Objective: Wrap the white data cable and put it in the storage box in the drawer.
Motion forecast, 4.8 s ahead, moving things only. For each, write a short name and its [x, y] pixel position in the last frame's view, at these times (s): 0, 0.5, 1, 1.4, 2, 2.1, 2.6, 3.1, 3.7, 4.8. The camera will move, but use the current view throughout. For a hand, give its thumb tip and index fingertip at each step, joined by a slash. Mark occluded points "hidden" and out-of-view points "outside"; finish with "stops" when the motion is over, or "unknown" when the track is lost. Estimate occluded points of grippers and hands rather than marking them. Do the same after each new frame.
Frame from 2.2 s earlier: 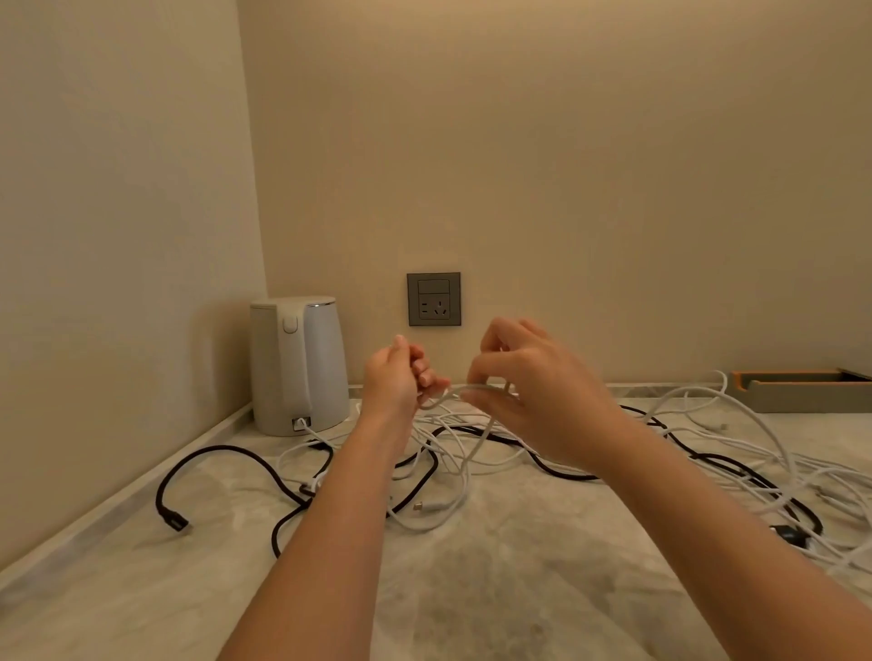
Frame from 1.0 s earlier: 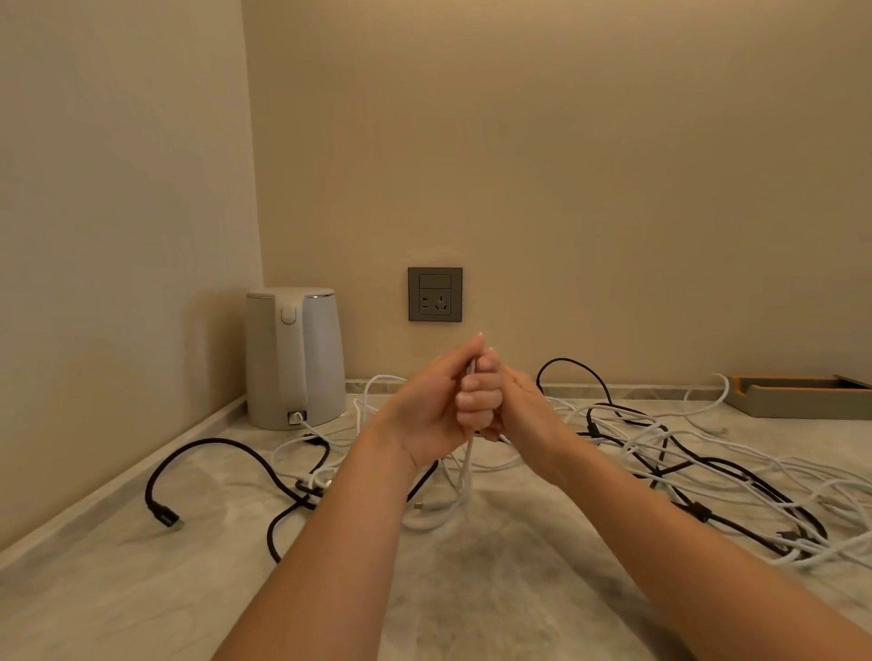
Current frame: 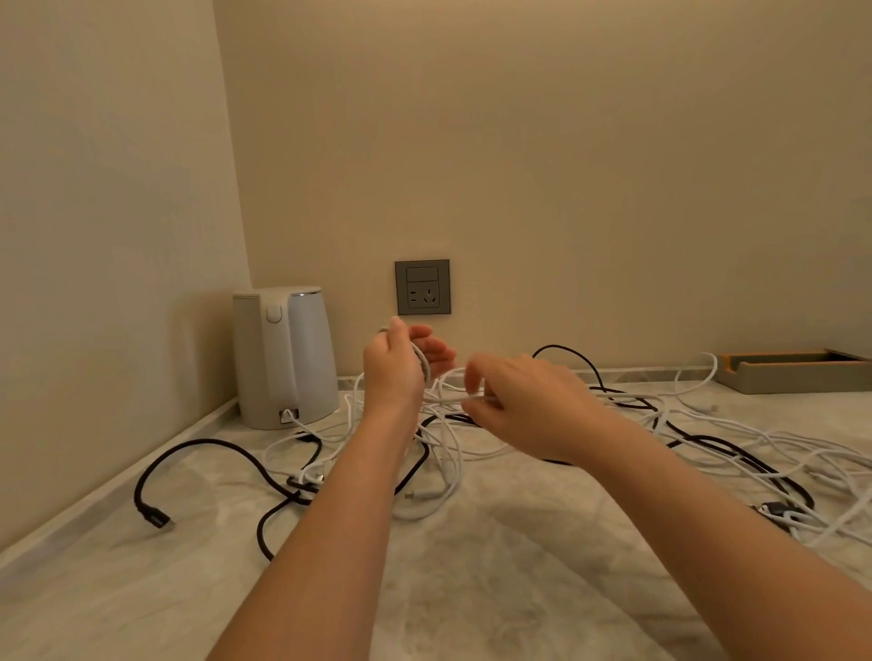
white data cable: [425, 371] [467, 368] [480, 397] [476, 387] [420, 380] [412, 377] [468, 399] [493, 392] [456, 351] [424, 369]
left hand: [392, 317]/[431, 333] [475, 313]/[502, 357] [500, 344]/[510, 395] [475, 331]/[496, 349] [396, 340]/[413, 344] [387, 338]/[406, 344] [483, 364]/[500, 390] [519, 351]/[515, 404] [452, 336]/[450, 364] [425, 320]/[437, 324]
right hand: [459, 389]/[467, 389] [475, 333]/[487, 349] [487, 345]/[490, 382] [481, 366]/[478, 400] [456, 442]/[478, 456] [466, 419]/[475, 434] [470, 377]/[495, 370] [502, 364]/[513, 370] [525, 368]/[537, 394] [431, 466]/[474, 432]

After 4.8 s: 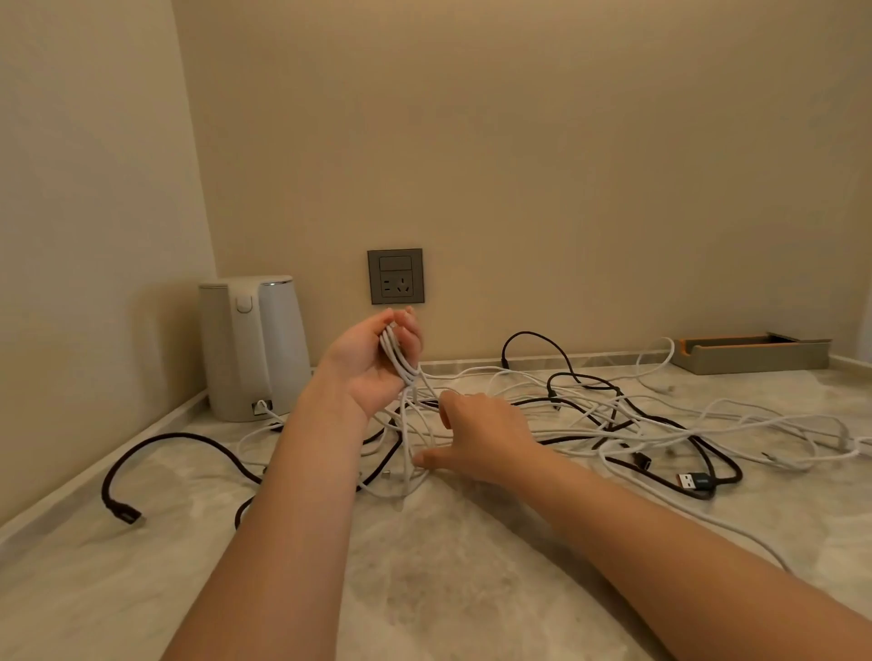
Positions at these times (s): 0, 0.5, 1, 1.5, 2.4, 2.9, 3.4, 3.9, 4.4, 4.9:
white data cable: [399, 357] [424, 372] [430, 358] [407, 372] [445, 339] [411, 342] [457, 343] [450, 379] [470, 376] [458, 349]
left hand: [400, 308]/[412, 312] [415, 330]/[442, 338] [421, 313]/[447, 321] [377, 332]/[406, 335] [444, 327]/[435, 359] [408, 328]/[409, 356] [464, 318]/[444, 360] [464, 325]/[450, 375] [446, 319]/[469, 354] [414, 305]/[445, 351]
right hand: [408, 451]/[449, 417] [443, 384]/[435, 400] [408, 437]/[392, 437] [454, 433]/[469, 448] [511, 390]/[522, 407] [513, 357]/[520, 359] [475, 313]/[465, 325] [455, 337]/[477, 369] [466, 323]/[492, 365] [480, 310]/[479, 363]

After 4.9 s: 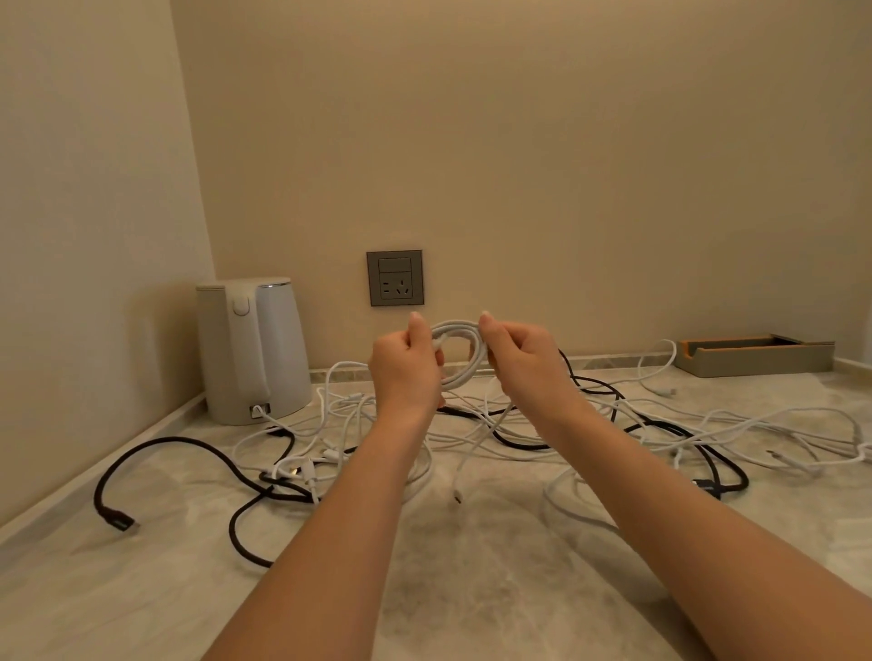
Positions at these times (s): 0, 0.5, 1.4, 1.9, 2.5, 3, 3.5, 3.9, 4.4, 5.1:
white data cable: [456, 353] [406, 343] [493, 387] [409, 361] [474, 393] [462, 347] [455, 341] [454, 344] [467, 351] [445, 386]
left hand: [412, 308]/[443, 354] [362, 330]/[387, 345] [475, 315]/[488, 384] [372, 322]/[388, 366] [477, 348]/[453, 399] [461, 336]/[455, 373] [488, 343]/[456, 368] [455, 338]/[472, 365] [447, 319]/[474, 340] [428, 352]/[443, 380]
right hand: [478, 313]/[477, 366] [419, 393]/[434, 425] [474, 337]/[467, 373] [395, 380]/[426, 400] [459, 353]/[485, 383] [473, 320]/[454, 350] [470, 334]/[462, 348] [443, 343]/[452, 355] [461, 332]/[475, 376] [494, 329]/[490, 348]

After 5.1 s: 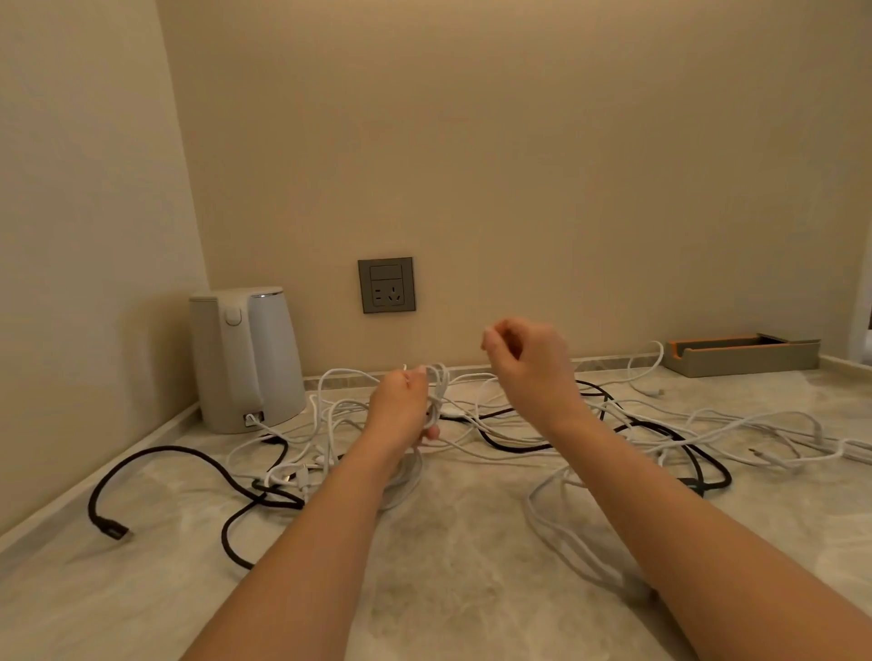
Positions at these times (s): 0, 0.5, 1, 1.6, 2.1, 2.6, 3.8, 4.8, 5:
white data cable: [435, 393] [440, 376] [442, 379] [441, 395] [436, 392] [439, 373] [436, 370] outside outside
left hand: [417, 360]/[432, 387] [426, 357]/[448, 366] [438, 358]/[448, 382] [421, 376]/[453, 398] [414, 362]/[443, 388] [411, 343]/[446, 362] [406, 357]/[441, 397] outside outside
right hand: [480, 336]/[477, 355] [460, 355]/[457, 370] [446, 371]/[450, 365] [446, 373]/[459, 385] [431, 382]/[440, 384] [440, 369]/[444, 355] [427, 369]/[416, 336] outside outside

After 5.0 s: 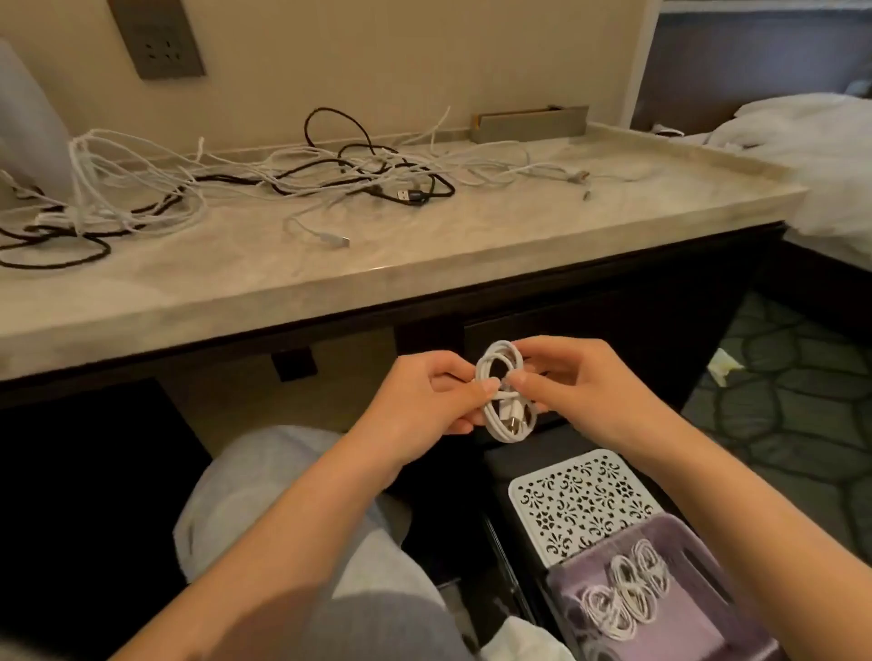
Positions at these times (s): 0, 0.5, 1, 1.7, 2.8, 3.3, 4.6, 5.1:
white data cable: [505, 391] [581, 508] [643, 644] outside hidden hidden hidden hidden
white data cable: hidden hidden hidden hidden hidden hidden [244, 97] [260, 89]
left hand: [498, 381]/[495, 386] [577, 508]/[570, 517] [574, 610]/[561, 580] [583, 571]/[561, 576] [252, 199]/[247, 160] [190, 150]/[179, 115] [249, 139]/[228, 163] [216, 137]/[212, 176]
right hand: [505, 375]/[487, 355] [575, 493]/[575, 489] [643, 635]/[643, 625] [619, 594]/[619, 602] [275, 190]/[270, 196] [230, 195]/[236, 193] [273, 67]/[288, 97] [316, 36]/[319, 81]

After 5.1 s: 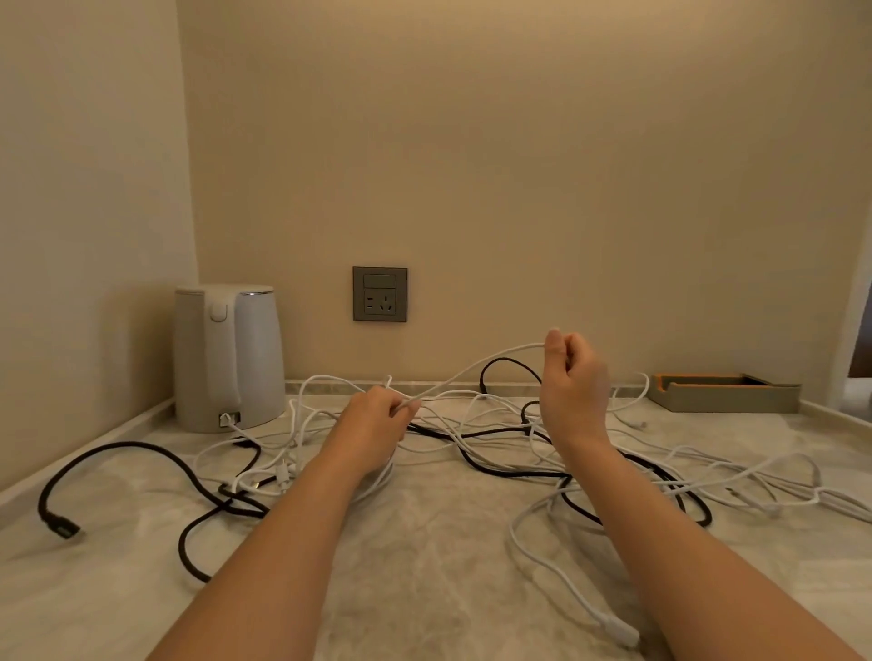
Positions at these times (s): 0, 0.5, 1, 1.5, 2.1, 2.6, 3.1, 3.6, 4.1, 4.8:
white data cable: [480, 363] [447, 392] [450, 359] [539, 342] [511, 297] [501, 287] [436, 346] [437, 394] [404, 428] [476, 406]
left hand: [416, 394]/[401, 433] [430, 392]/[408, 448] [414, 396]/[401, 434] [368, 382]/[378, 420] [460, 409]/[421, 355] [435, 381]/[440, 395] [387, 341]/[398, 338] [403, 324]/[410, 348] [393, 345]/[416, 372] [474, 356]/[487, 434]
right hand: [554, 327]/[550, 368] [492, 398]/[461, 376] [476, 351]/[470, 370] [562, 339]/[545, 351] [546, 309]/[523, 318] [542, 319]/[519, 337] [466, 416]/[475, 413] [444, 396]/[438, 407] [398, 436]/[434, 463] [474, 354]/[474, 367]

